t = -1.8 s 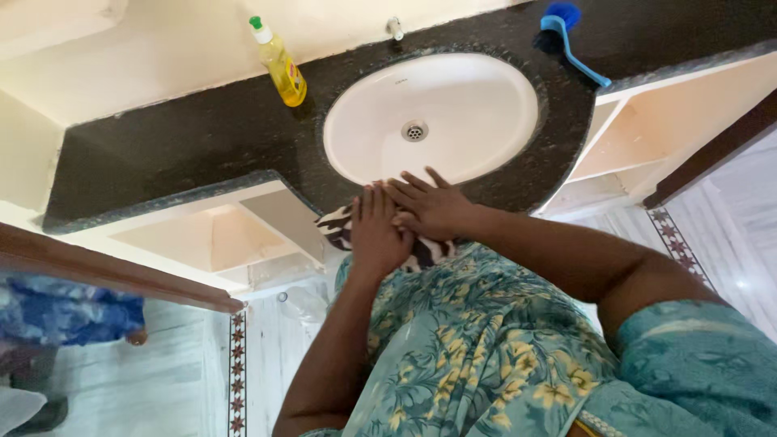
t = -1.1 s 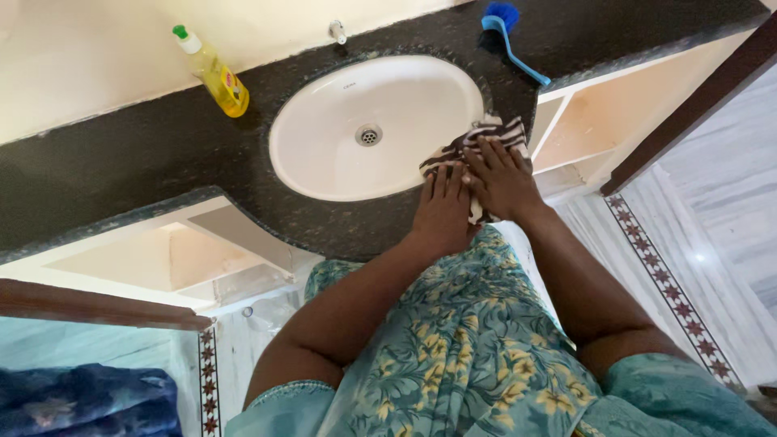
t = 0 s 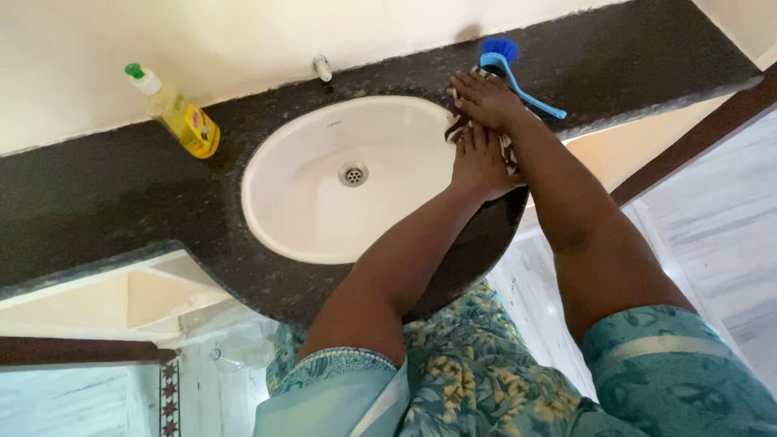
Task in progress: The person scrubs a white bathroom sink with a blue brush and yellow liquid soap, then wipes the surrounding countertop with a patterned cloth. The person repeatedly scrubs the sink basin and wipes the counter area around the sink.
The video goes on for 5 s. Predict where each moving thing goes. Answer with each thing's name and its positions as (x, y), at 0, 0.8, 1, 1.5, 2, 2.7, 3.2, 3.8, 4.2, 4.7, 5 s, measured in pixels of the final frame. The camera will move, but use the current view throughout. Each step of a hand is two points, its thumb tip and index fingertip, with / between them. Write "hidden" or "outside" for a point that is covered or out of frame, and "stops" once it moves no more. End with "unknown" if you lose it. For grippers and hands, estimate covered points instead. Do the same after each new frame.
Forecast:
brown and cream zebra-patterned cloth: (483, 124) (423, 247) (360, 259) (257, 223) (207, 174) (194, 173) (237, 225) (401, 273) (461, 224) (483, 157) (482, 168)
left hand: (530, 178)/(488, 119) (438, 328)/(419, 264) (401, 315)/(362, 267) (300, 255)/(252, 233) (231, 196)/(190, 184) (202, 177)/(164, 164) (242, 252)/(218, 231) (416, 312)/(382, 260) (481, 274)/(465, 218) (518, 197)/(489, 149) (507, 203)/(492, 160)
right hand: (459, 104)/(454, 77) (387, 245)/(371, 217) (326, 257)/(303, 237) (223, 238)/(196, 220) (168, 178)/(158, 160) (172, 180)/(162, 161) (215, 249)/(198, 217) (401, 285)/(381, 247) (466, 208)/(457, 177) (474, 125)/(471, 99) (479, 132)/(482, 103)

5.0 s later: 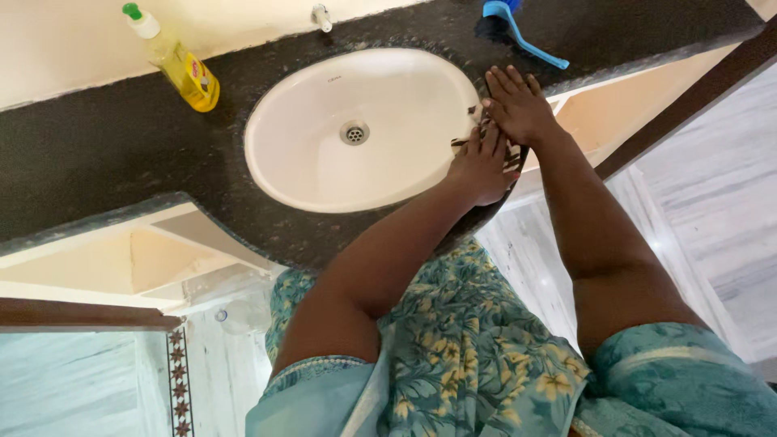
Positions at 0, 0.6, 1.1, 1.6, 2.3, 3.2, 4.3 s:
brown and cream zebra-patterned cloth: (492, 140) (389, 238) (298, 210) (227, 146) (223, 141) (427, 231) (501, 188)
left hand: (517, 175)/(502, 131) (390, 284)/(371, 238) (329, 246)/(292, 213) (253, 171)/(218, 152) (238, 155)/(205, 138) (432, 282)/(418, 235) (506, 265)/(494, 209)
right hand: (488, 102)/(492, 72) (420, 252)/(399, 219) (310, 244)/(294, 207) (241, 178)/(224, 147) (228, 170)/(215, 138) (462, 231)/(444, 211) (494, 175)/(481, 155)

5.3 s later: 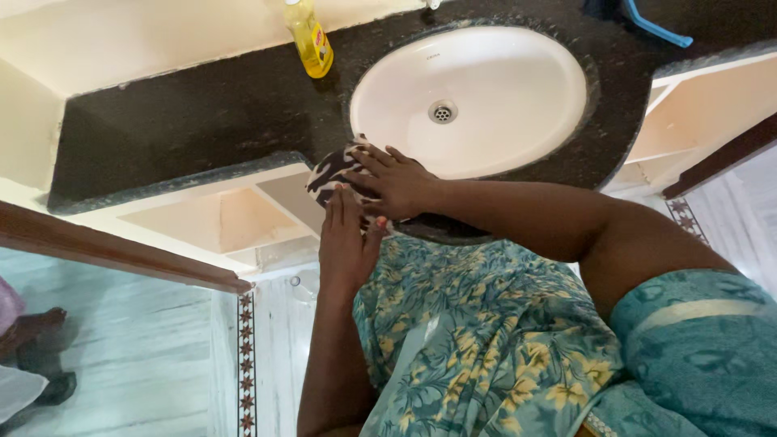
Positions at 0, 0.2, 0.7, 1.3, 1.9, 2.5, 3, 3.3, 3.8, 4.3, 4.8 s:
brown and cream zebra-patterned cloth: (358, 182) (314, 125) (268, 61) (291, 87) (442, 252) (576, 225) (604, 132) (594, 103) (578, 75) (539, 167) (289, 150)
blue scrub brush: (641, 21) (641, 21) (641, 21) (641, 21) (641, 21) (641, 21) (641, 21) (641, 21) (583, 44) (525, 84) (437, 120)
left hand: (383, 218)/(346, 186) (346, 175)/(311, 156) (287, 100)/(258, 93) (302, 120)/(269, 109) (443, 256)/(398, 209) (550, 268)/(554, 208) (607, 188)/(597, 129) (611, 159)/(589, 101) (598, 146)/(583, 102) (517, 230)/(499, 183) (312, 172)/(285, 177)
right hand: (363, 207)/(346, 173) (321, 175)/(301, 145) (275, 120)/(262, 87) (283, 131)/(274, 106) (413, 244)/(399, 200) (552, 208)/(540, 177) (558, 113)/(553, 87) (551, 91)/(546, 71) (583, 70)/(584, 55) (516, 96)/(522, 93) (446, 132)/(432, 130)

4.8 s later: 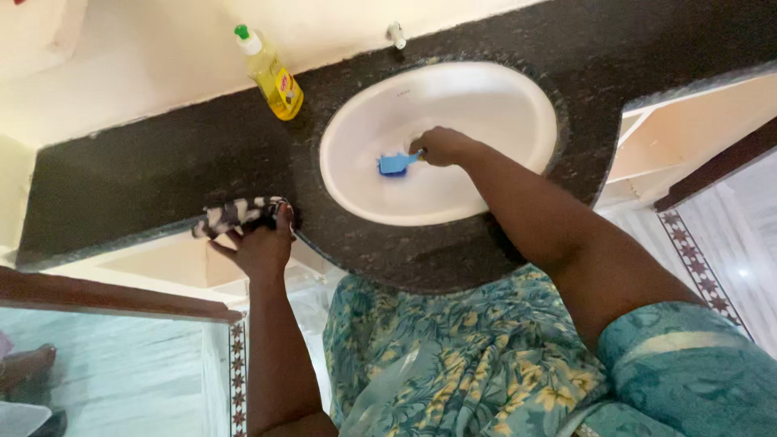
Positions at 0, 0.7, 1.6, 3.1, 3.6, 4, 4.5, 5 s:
brown and cream zebra-patterned cloth: (243, 218) (248, 154) (247, 126) stops
blue scrub brush: (410, 158) (432, 146) (464, 99) (432, 128) (441, 113) (432, 131) (426, 133) (438, 122)
yellow liquid soap bottle with green cap: (273, 78) (273, 78) (273, 78) (348, 73) (281, 71) (283, 72) (288, 70) (290, 68)
left hand: (286, 212)/(260, 216) (274, 159)/(251, 157) (198, 104)/(196, 105) (341, 97)/(347, 75) (294, 92)/(258, 76) (299, 98)/(259, 82) (303, 97)/(265, 81) (304, 97)/(267, 80)
right hand: (427, 158)/(413, 156) (439, 160)/(435, 154) (469, 114)/(475, 113) (450, 147)/(433, 142) (455, 141)/(449, 139) (449, 151)/(434, 143) (443, 151)/(430, 144) (466, 133)/(443, 132)

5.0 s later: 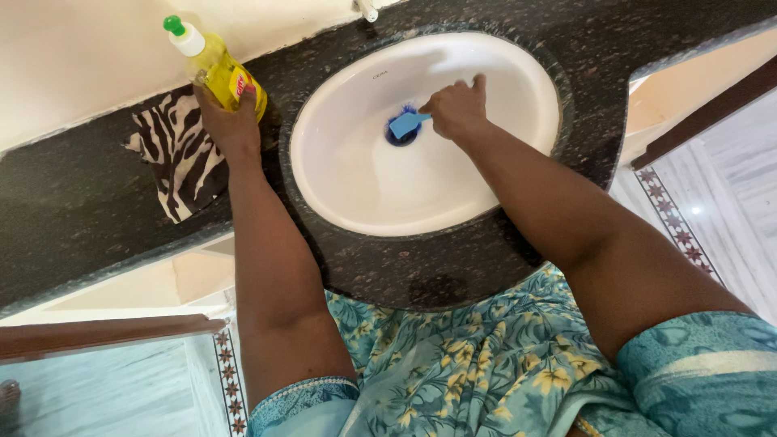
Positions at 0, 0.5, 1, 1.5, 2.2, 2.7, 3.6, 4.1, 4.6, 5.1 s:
brown and cream zebra-patterned cloth: (177, 152) (177, 152) (177, 152) (177, 152) (222, 211) (435, 282) (150, 207) (161, 204) stops
blue scrub brush: (419, 118) (405, 122) (414, 116) (425, 103) (384, 151) (368, 167) (413, 117) (417, 86) (434, 59) (417, 113)
yellow liquid soap bottle with green cap: (222, 73) (217, 72) (223, 68) (206, 80) (206, 80) (206, 80) (206, 80) (206, 80) (270, 76) (308, 75)
left hand: (250, 89)/(199, 71) (246, 87)/(194, 70) (254, 89)/(191, 74) (190, 97)/(148, 94) (248, 194)/(214, 179) (440, 271)/(427, 229) (149, 120)/(103, 138) (228, 90)/(156, 100) (275, 92)/(246, 62) (273, 83)/(283, 50)
right hand: (446, 116)/(419, 116) (418, 120)/(409, 114) (430, 116)/(416, 114) (441, 113)/(425, 105) (402, 149)/(385, 147) (386, 161)/(372, 158) (428, 131)/(418, 123) (435, 101)/(420, 83) (454, 79)/(437, 57) (439, 125)/(415, 116)

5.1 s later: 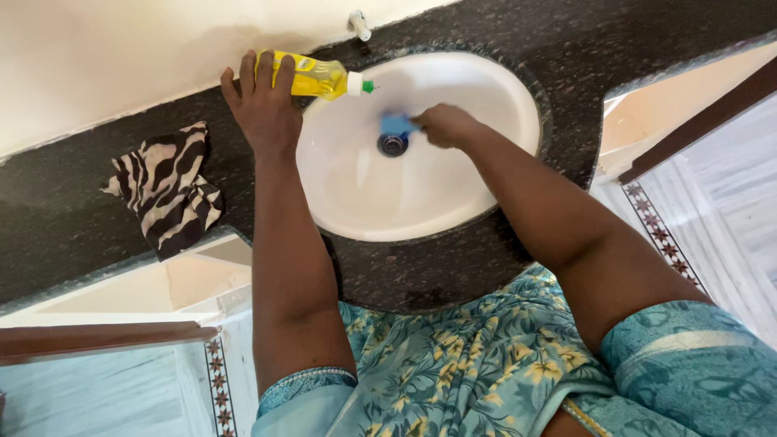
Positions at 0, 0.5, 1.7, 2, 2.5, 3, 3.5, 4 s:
blue scrub brush: (408, 124) (396, 153) (411, 120) (409, 131) (401, 167) (398, 170) (413, 139) (427, 127)
yellow liquid soap bottle with green cap: (310, 78) (313, 75) (314, 75) (316, 78) (227, 76) (213, 78) stops
left hand: (275, 89)/(286, 59) (285, 88)/(288, 57) (290, 93)/(288, 57) (289, 92)/(286, 60) (246, 101)/(205, 89) (232, 87)/(182, 94) (105, 165)/(97, 154) (136, 116)/(129, 117)
right hand: (429, 135)/(407, 126) (425, 145)/(400, 145) (426, 134)/(409, 124) (423, 142)/(406, 136) (419, 165)/(402, 162) (418, 167)/(402, 161) (424, 147)/(410, 137) (441, 134)/(423, 128)

